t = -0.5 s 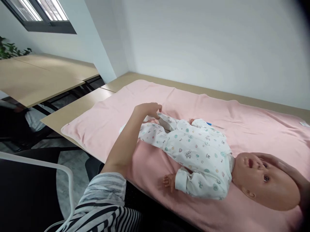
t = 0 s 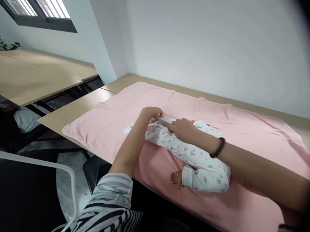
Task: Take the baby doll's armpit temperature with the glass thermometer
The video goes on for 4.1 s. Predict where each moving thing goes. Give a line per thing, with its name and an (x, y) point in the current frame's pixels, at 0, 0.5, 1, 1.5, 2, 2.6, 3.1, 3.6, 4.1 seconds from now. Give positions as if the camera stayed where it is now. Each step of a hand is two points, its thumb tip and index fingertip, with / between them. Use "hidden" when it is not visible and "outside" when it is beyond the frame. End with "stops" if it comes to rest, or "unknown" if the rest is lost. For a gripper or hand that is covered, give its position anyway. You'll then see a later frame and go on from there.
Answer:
baby doll's white patterned onesie: (190, 150) (189, 150) (189, 147) (186, 148) (185, 145) stops
left hand: (155, 120)/(159, 120) (155, 121)/(160, 119) (161, 120)/(166, 116) (173, 128)/(179, 118) (152, 120)/(157, 118) (155, 111)/(153, 110) (164, 120)/(165, 117) (162, 119)/(162, 117) (159, 125)/(159, 124)
right hand: (176, 129)/(171, 130) (174, 127)/(174, 127) (180, 123)/(179, 120) (180, 124)/(182, 120) (180, 125)/(181, 122) (179, 125)/(180, 122) (175, 127)/(175, 122) (174, 122)/(173, 117) (169, 129)/(173, 130)

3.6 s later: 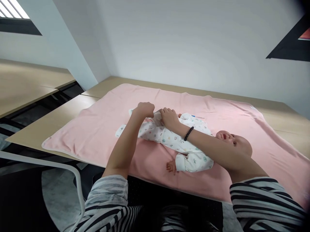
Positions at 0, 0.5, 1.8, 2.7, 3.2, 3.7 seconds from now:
left hand: (150, 116)/(150, 115) (148, 123)/(148, 122) (142, 132)/(146, 125) (168, 125)/(171, 118) (167, 124)/(169, 116) (165, 128)/(172, 117)
right hand: (162, 118)/(161, 113) (159, 125)/(162, 126) (146, 137)/(147, 132) (182, 142)/(177, 128) (230, 143)/(231, 132) (243, 137)/(239, 130)

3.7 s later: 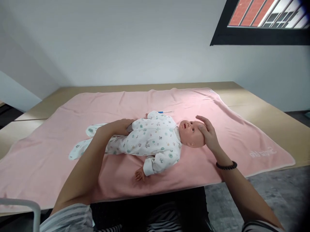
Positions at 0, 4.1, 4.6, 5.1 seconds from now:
left hand: (131, 136)/(138, 122) (146, 117)/(148, 112) (147, 118)/(150, 117) (147, 118)/(150, 117)

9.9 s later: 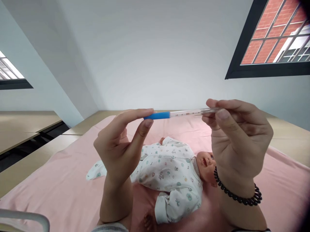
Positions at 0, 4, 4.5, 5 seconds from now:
glass thermometer with blue end: (183, 113) (214, 145) (208, 123) (184, 118)
right hand: (217, 112)/(223, 104) (242, 106)/(242, 110) (257, 102)/(251, 106) (217, 104)/(227, 109)

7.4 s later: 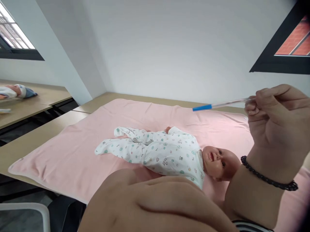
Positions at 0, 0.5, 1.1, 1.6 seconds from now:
glass thermometer with blue end: (225, 104) (274, 102) (291, 84) (237, 127)
right hand: (263, 93)/(270, 97) (263, 87)/(261, 94) (264, 86)/(268, 92) (251, 98)/(243, 109)

